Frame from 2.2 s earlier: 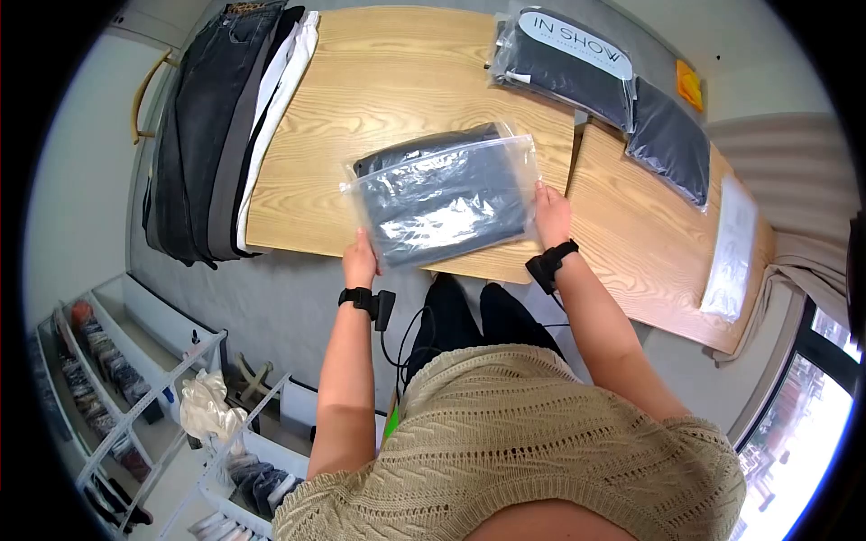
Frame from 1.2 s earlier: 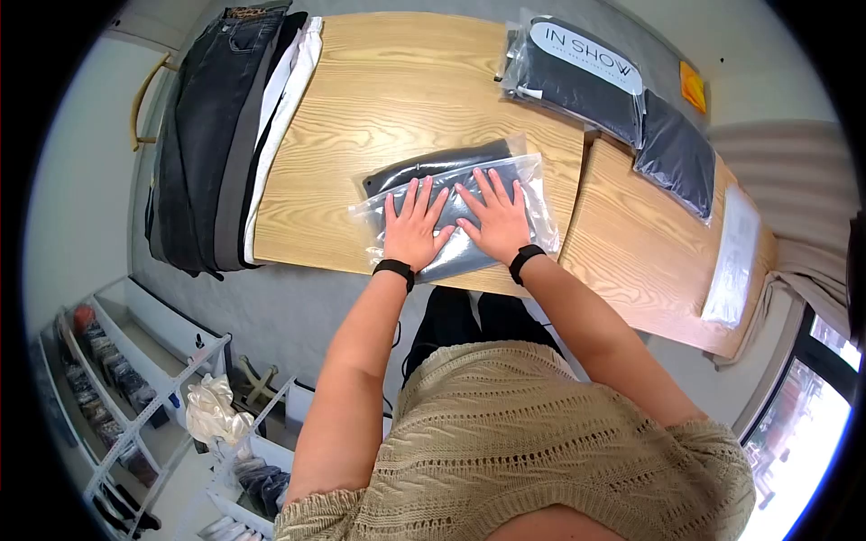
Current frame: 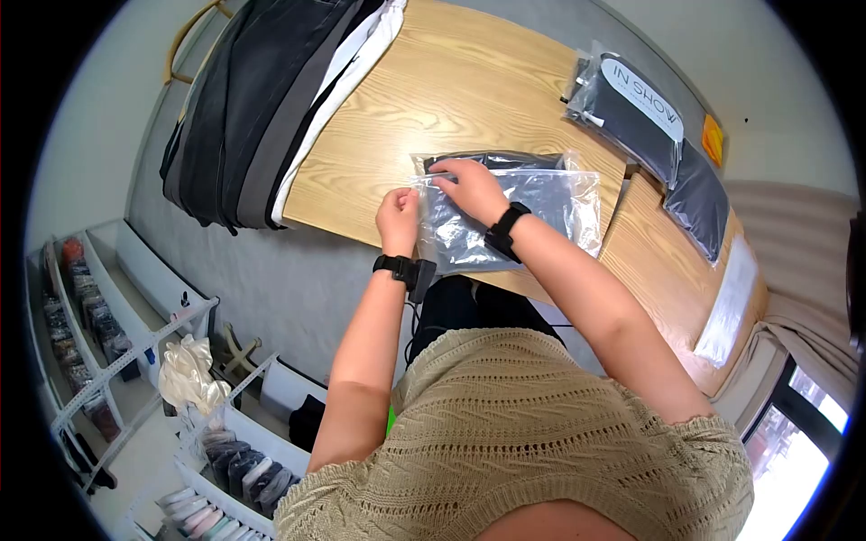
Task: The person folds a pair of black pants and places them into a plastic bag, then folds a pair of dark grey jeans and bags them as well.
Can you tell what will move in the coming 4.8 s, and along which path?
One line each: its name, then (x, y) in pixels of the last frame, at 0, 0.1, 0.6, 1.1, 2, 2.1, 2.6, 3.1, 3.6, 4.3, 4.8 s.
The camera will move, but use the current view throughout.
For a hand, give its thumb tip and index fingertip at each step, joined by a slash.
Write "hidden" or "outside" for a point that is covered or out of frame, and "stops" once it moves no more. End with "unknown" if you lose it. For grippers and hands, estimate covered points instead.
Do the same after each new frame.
left hand: (413, 187)/(410, 188) (412, 183)/(411, 185) (412, 174)/(415, 176) (412, 176)/(414, 177) (422, 242)/(427, 253) (425, 240)/(430, 254) (419, 231)/(426, 249) (505, 229)/(510, 191) (498, 225)/(502, 187) (475, 255)/(482, 227) (448, 259)/(468, 227)
right hand: (434, 177)/(435, 168) (420, 172)/(421, 164) (416, 168)/(415, 165) (418, 170)/(416, 167) (588, 239)/(578, 245) (590, 234)/(580, 243) (564, 233)/(575, 218) (520, 220)/(529, 187) (519, 216)/(524, 184) (563, 241)/(566, 217) (576, 236)/(584, 216)

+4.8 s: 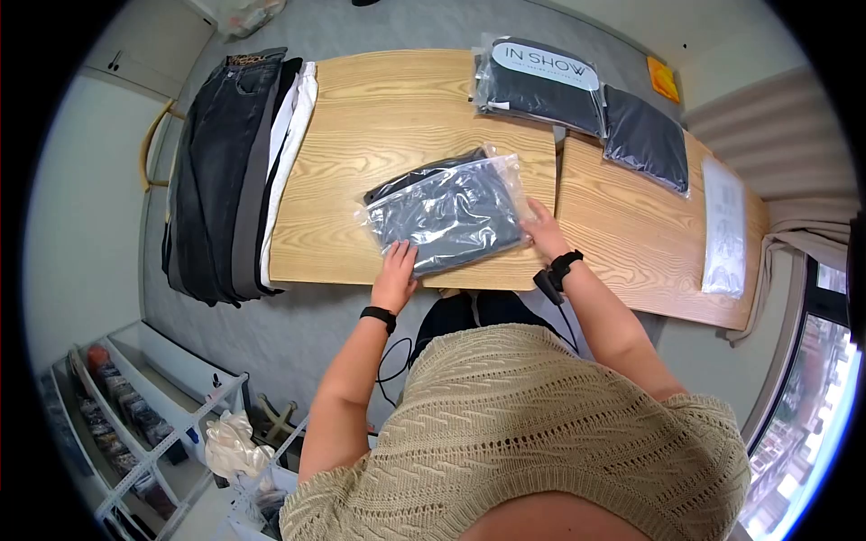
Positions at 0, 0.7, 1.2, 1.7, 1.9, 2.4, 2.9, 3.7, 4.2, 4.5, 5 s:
black pants in clear plastic bag: (444, 212) (413, 181) (446, 218) (470, 223) (469, 219) (464, 205) (464, 214) (467, 221) (467, 213) (466, 201) (464, 198)
left hand: (408, 276)/(415, 243) (351, 223)/(339, 200) (386, 235)/(372, 225) (447, 244)/(442, 208) (461, 237)/(462, 202) (461, 234)/(459, 200) (457, 237)/(459, 200) (413, 281)/(397, 249) (455, 239)/(466, 203) (455, 228)/(469, 194) (455, 225)/(470, 192)
right hand: (521, 217)/(525, 197) (480, 194)/(495, 160) (514, 213)/(523, 202) (486, 256)/(495, 225) (473, 239)/(474, 207) (470, 234)/(468, 204) (474, 234)/(473, 201) (528, 261)/(545, 218) (468, 241)/(466, 209) (467, 235)/(467, 204) (466, 234)/(465, 202)

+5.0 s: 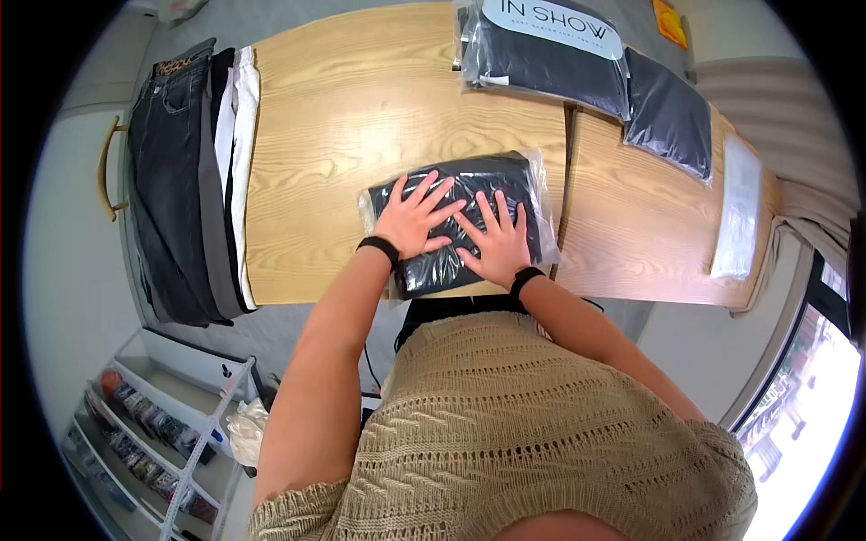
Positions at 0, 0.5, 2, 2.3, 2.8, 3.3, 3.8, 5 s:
black pants in clear plastic bag: (457, 220) (458, 223) (455, 227) (480, 250) (686, 201) (675, 113) stops
dark grey jeans with leopard waistband: (166, 183) (166, 183) (166, 183) (166, 183) (166, 183) (166, 183) (166, 183) (165, 205)
left hand: (448, 239)/(462, 198) (458, 246)/(443, 208) (406, 270)/(400, 256) (407, 288)/(399, 269) (648, 224)/(639, 187) (647, 126)/(633, 106) (555, 186)/(557, 170) (199, 261)/(192, 261)
right hand: (462, 248)/(458, 211) (477, 239)/(474, 204) (518, 242)/(524, 224) (553, 282)/(550, 249) (720, 250)/(721, 229) (704, 162)/(706, 154) (710, 210)/(710, 201) (474, 289)/(467, 282)

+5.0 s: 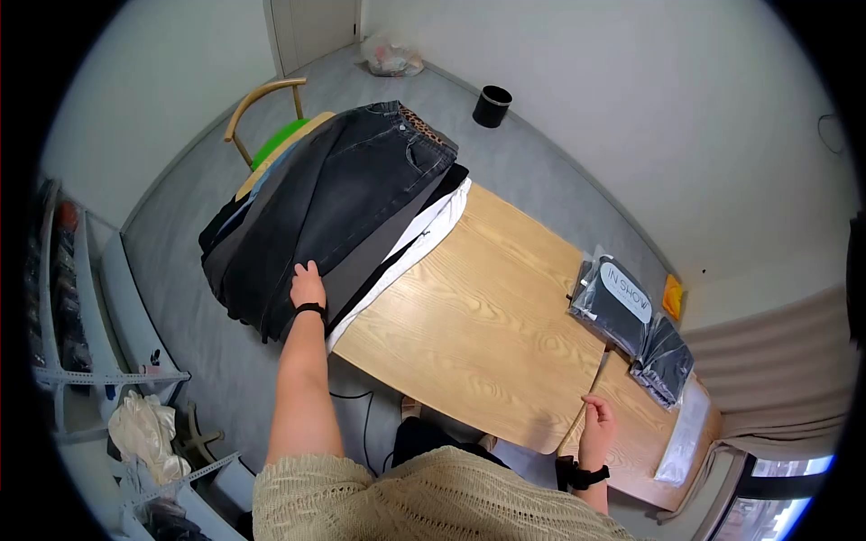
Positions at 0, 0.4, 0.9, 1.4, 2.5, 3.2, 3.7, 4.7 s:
dark grey jeans with leopard waistband: (329, 203) (325, 204) (383, 304) (412, 327) (589, 491) outside outside outside
left hand: (316, 272)/(310, 264) (307, 263)/(303, 266) (444, 415)/(440, 412) (364, 254)/(341, 232) (626, 483)/(624, 470) (660, 540)/(668, 532) (656, 513)/(655, 504) outside
right hand: (590, 401)/(585, 398) (540, 379)/(534, 377) (435, 355)/(424, 355) (476, 385)/(469, 380) (556, 523)/(554, 517) outside outside outside

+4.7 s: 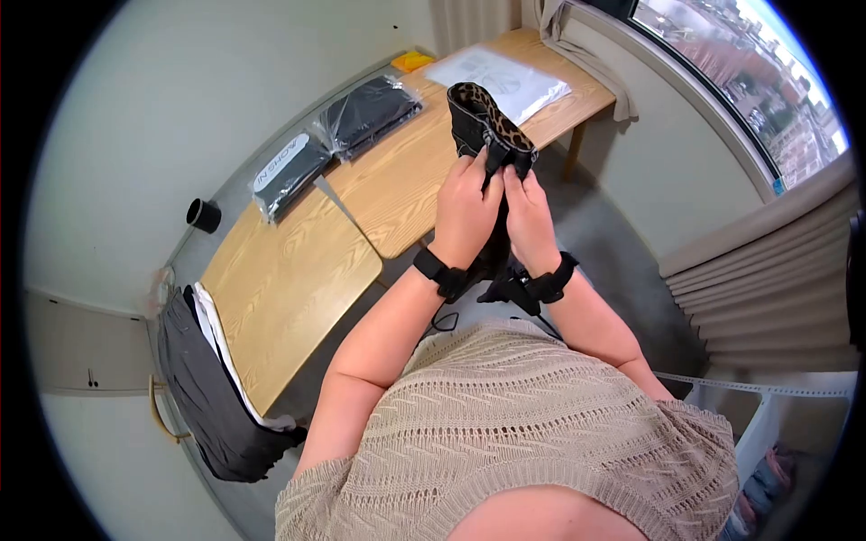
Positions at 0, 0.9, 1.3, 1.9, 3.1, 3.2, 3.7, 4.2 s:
dark grey jeans with leopard waistband: (491, 169) (444, 241) (437, 202) (332, 252) (313, 261) (320, 258) (343, 243) (343, 238)
left hand: (497, 172)/(488, 147) (419, 214)/(425, 173) (406, 171)/(412, 149) (123, 239)/(119, 217) (282, 318)/(276, 306) (305, 318)/(297, 303) (326, 310)/(313, 300) (322, 302)/(312, 300)
right hand: (509, 165)/(494, 157) (451, 225)/(443, 203) (491, 242)/(489, 216) (501, 252)/(504, 234) (423, 193)/(424, 192) (441, 187)/(444, 185) (445, 156)/(454, 165) (438, 146)/(443, 152)

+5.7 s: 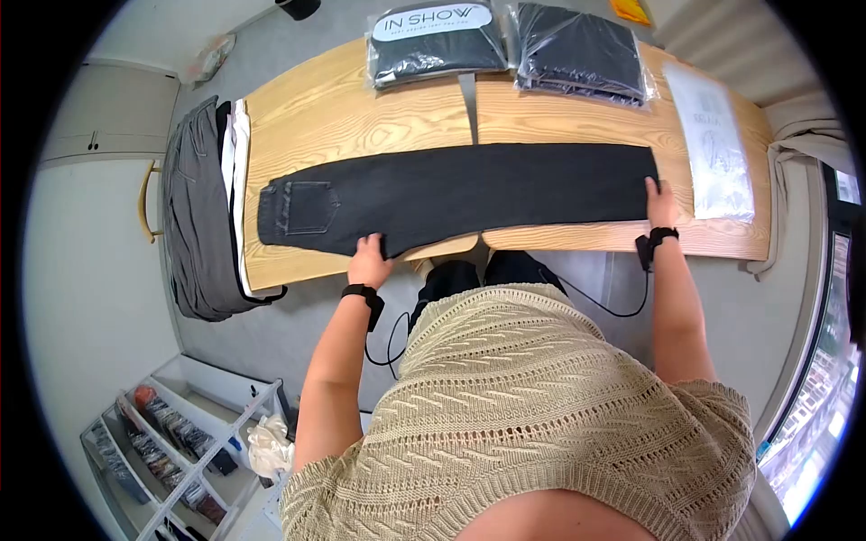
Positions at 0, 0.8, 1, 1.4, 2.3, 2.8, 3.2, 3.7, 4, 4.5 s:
dark grey jeans with leopard waistband: (453, 192) (417, 198) (413, 199) (418, 195) (427, 191) (423, 186) (423, 188) (445, 193) (471, 193) (498, 178)
left hand: (388, 255)/(378, 233) (353, 251)/(339, 224) (354, 255)/(340, 226) (381, 254)/(382, 230) (360, 229)/(355, 227) (364, 214)/(355, 225) (372, 226)/(366, 209) (394, 234)/(388, 206) (391, 236)/(388, 206) (406, 237)/(395, 202)
right hand: (647, 175)/(657, 180) (416, 263)/(406, 232) (419, 260)/(407, 232) (419, 244)/(415, 228) (442, 210)/(447, 207) (393, 214)/(405, 204) (387, 207)/(404, 213) (504, 210)/(515, 215) (644, 230)/(647, 236) (664, 189)/(652, 183)

